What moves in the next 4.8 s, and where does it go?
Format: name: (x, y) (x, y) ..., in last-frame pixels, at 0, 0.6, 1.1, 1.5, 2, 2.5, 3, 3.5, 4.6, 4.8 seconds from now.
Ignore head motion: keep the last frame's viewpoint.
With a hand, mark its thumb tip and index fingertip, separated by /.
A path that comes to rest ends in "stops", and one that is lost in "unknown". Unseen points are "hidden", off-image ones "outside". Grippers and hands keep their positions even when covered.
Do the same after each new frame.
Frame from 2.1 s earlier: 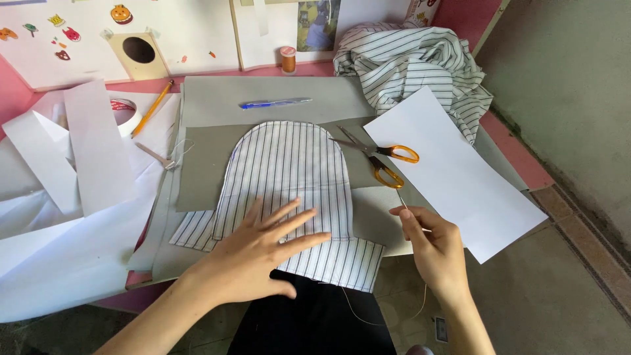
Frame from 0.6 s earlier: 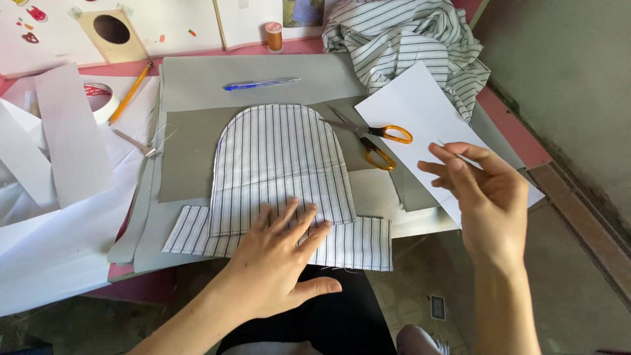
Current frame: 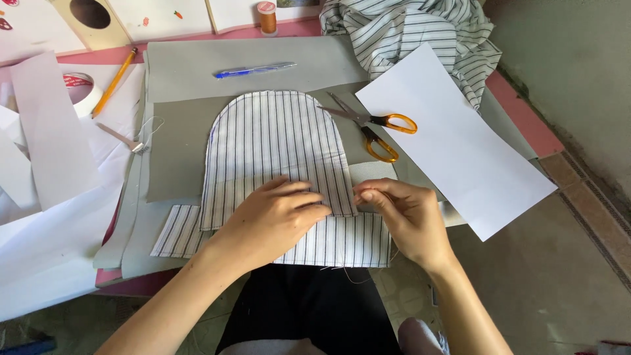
striped fabric strip: (281, 242) (277, 241) (278, 240) (277, 239) (270, 237) (272, 239) (275, 239) (275, 238) (265, 237) (263, 237)
thin orange thread: (370, 277) (363, 285) (358, 285) (358, 283) (363, 294) (357, 286) (357, 285) (356, 287) (354, 291) (350, 285)
left hand: (319, 218)/(326, 214) (305, 211)/(318, 216) (301, 214)/(320, 219) (300, 214)/(321, 219) (311, 222)/(331, 227) (302, 214)/(317, 216) (306, 210)/(317, 212) (302, 206)/(312, 211) (325, 246)/(334, 216) (329, 283)/(333, 227)
right hand: (363, 192)/(353, 191) (354, 194)/(343, 196) (353, 196)/(340, 198) (355, 196)/(341, 199) (354, 196)/(341, 199) (353, 198)/(341, 198) (356, 197)/(342, 198) (354, 199)/(341, 202) (349, 198)/(340, 194) (348, 195)/(340, 194)

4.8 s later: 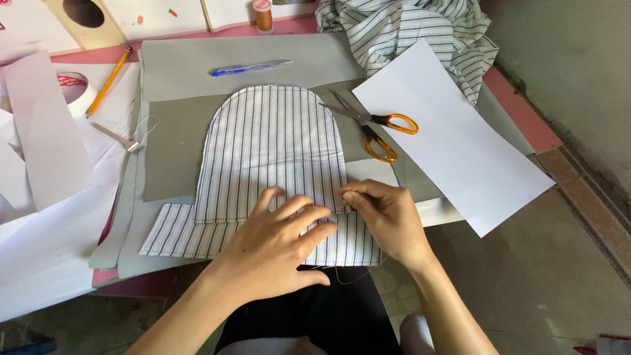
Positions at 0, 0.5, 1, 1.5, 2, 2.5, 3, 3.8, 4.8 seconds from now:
thin orange thread: (349, 283) (352, 293) (351, 293) (347, 287) (340, 290) (338, 289) (337, 285) (340, 266) (341, 281)
left hand: (328, 282)/(332, 226) (326, 263)/(331, 218) (312, 248)/(332, 210) (310, 248)/(330, 209) (305, 234)/(322, 214) (304, 236)/(324, 214) (304, 240)/(326, 216) (332, 217)/(336, 203) (337, 197)/(337, 200)
right hand: (347, 193)/(338, 192) (345, 191)/(338, 186) (346, 191)/(341, 178) (347, 194)/(345, 188) (344, 193)/(344, 190) (343, 197)/(344, 197) (343, 198)/(344, 198) (354, 190)/(350, 187) (347, 206)/(337, 183)

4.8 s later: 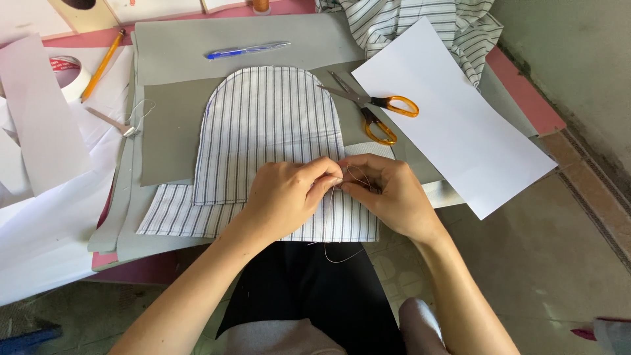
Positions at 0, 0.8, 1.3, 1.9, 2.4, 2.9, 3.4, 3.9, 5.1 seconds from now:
striped fabric strip: (257, 214) (255, 214) (254, 214) (253, 215) (254, 214) (256, 214) (260, 209) (259, 199) (262, 189)
thin orange thread: (338, 261) (336, 259) (334, 263) (333, 261) (333, 261) (336, 263) (336, 266) (339, 265) (322, 243)
left hand: (333, 177)/(334, 181) (333, 177)/(334, 178) (331, 177)/(333, 179) (328, 181)/(332, 182) (325, 191)/(328, 192) (314, 239)/(336, 176) (317, 194)/(320, 197) (307, 187)/(311, 190) (324, 173)/(310, 179)
right hand: (344, 186)/(333, 163) (342, 189)/(330, 165) (344, 175)/(333, 172) (342, 182)/(329, 174) (340, 189)/(334, 182) (342, 186)/(333, 179) (340, 186)/(336, 181) (337, 174)/(334, 176) (345, 172)/(341, 175)

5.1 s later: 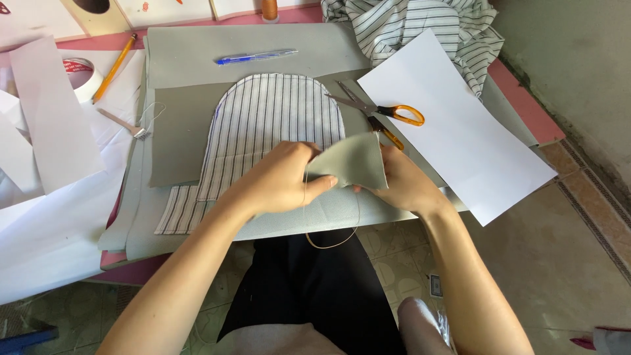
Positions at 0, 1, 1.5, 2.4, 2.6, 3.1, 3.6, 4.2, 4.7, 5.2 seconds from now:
rounded striped fabric piece: (273, 135) (276, 140) (276, 139) (278, 139) (278, 139) (279, 138) (279, 140) (279, 140) (277, 144) (279, 148)
striped fabric strip: (271, 192) (269, 215) (268, 215) (268, 216) (268, 216) (275, 210) (271, 218) (271, 213) (271, 217) (274, 221)
sewing needle: hidden (338, 188) (345, 194) (345, 188) (345, 189) (346, 189) (346, 191) (348, 188) (410, 193) (429, 251)
thin orange thread: (328, 247) (357, 186) (328, 257) (370, 183) (374, 184) (343, 244) (374, 184) (327, 227) (326, 257) (369, 267)
left hand: (332, 177)/(318, 183) (328, 249)/(328, 216) (330, 225)/(331, 210) (324, 252)/(335, 204) (322, 239)/(337, 205) (331, 204)/(338, 197) (322, 232)/(341, 211) (324, 257)/(316, 195) (329, 252)/(320, 206) (303, 201)/(320, 206)
right hand: (351, 177)/(348, 180) (332, 195)/(334, 196) (349, 193)/(345, 194) (348, 186)/(344, 186) (348, 190)/(345, 190) (349, 189)/(347, 186) (349, 191)/(350, 188) (358, 180)/(355, 186) (431, 183)/(430, 192) (438, 234)/(439, 240)

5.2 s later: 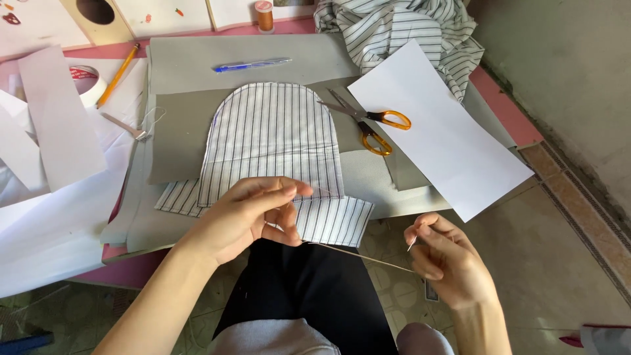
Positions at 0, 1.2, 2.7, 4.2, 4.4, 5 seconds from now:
rounded striped fabric piece: (271, 145) (264, 141) (270, 137) (275, 122) (271, 117) (271, 117)
striped fabric strip: (266, 212) (267, 212) (271, 209) (282, 196) stops
sewing needle: (412, 243) (349, 143) hidden hidden hidden (355, 134)
thin orange thread: (355, 255) (353, 173) hidden hidden hidden (352, 119)
left hand: (293, 193)/(309, 198) (225, 185)/(191, 149) (211, 165)/(208, 160) (210, 142)/(209, 144) (235, 146)/(221, 119) (331, 175)/(335, 159)
right hand: (420, 227)/(420, 231) (350, 141)/(344, 140) (345, 152)/(342, 153) (348, 132)/(346, 134) (366, 129)/(362, 127) (361, 135)/(352, 133)

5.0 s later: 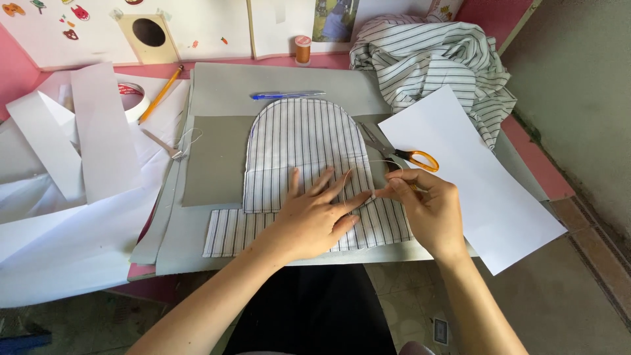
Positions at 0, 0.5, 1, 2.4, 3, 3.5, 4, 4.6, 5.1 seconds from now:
sewing needle: (388, 177) (392, 183) (445, 175) (383, 179) (364, 189) (275, 168) (214, 154) stops
thin orange thread: (386, 163) (401, 208) (391, 173) (394, 173) hidden hidden hidden (413, 214) (358, 186)
left hand: (362, 218)/(366, 199) (362, 218)/(367, 199) (357, 219)/(369, 194) (374, 179)/(377, 172) (354, 191)/(366, 170) (243, 149)/(228, 126) (399, 225)/(393, 209) (403, 222)/(394, 190) (350, 190)/(362, 158)
right hand: (394, 179)/(385, 176) (398, 183)/(391, 180) (442, 177)/(446, 165) (389, 181)/(370, 177) (428, 186)/(391, 221) (443, 191)/(443, 163) (424, 195)/(414, 179) (407, 186)/(401, 175) (375, 201)/(376, 194)

